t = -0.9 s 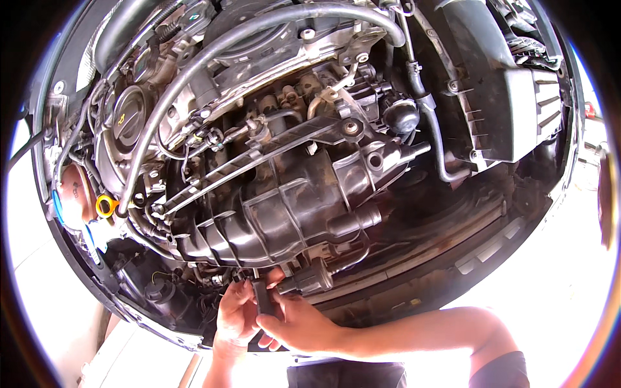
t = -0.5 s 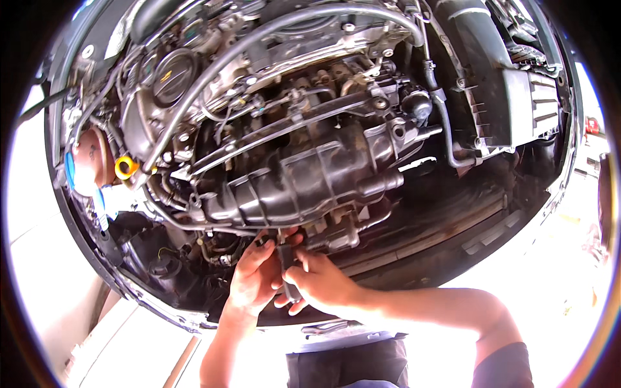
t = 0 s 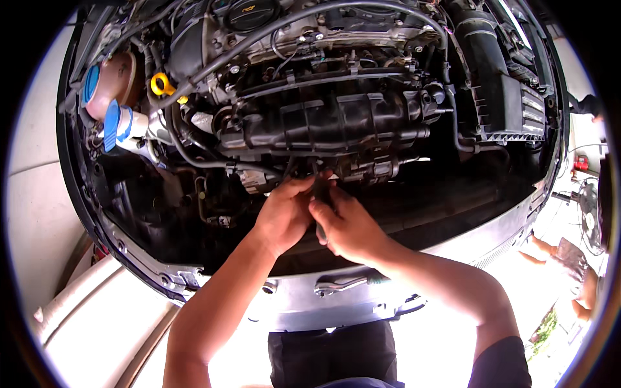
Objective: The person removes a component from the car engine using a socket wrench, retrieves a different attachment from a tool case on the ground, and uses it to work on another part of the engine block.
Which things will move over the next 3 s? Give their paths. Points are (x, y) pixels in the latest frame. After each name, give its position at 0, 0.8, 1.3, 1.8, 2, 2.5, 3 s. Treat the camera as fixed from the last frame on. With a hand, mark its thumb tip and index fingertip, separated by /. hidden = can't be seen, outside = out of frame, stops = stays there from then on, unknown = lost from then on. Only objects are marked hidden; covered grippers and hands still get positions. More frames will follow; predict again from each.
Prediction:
long screwdriver with black handle: (317, 178) (327, 187) (342, 211) (358, 282) (384, 294) (412, 241) (407, 250)
left hand: (308, 177)/(327, 174) (307, 177)/(317, 168) (313, 183)/(322, 168) (304, 188)/(320, 194) (355, 193)/(370, 198) (384, 168)/(391, 165) (396, 192)/(392, 182)
right hand: (311, 205)/(316, 207) (328, 219)/(337, 216) (344, 258)/(352, 258) (367, 334)/(372, 310) (390, 347)/(388, 328) (428, 282)/(426, 270) (411, 298)/(408, 274)

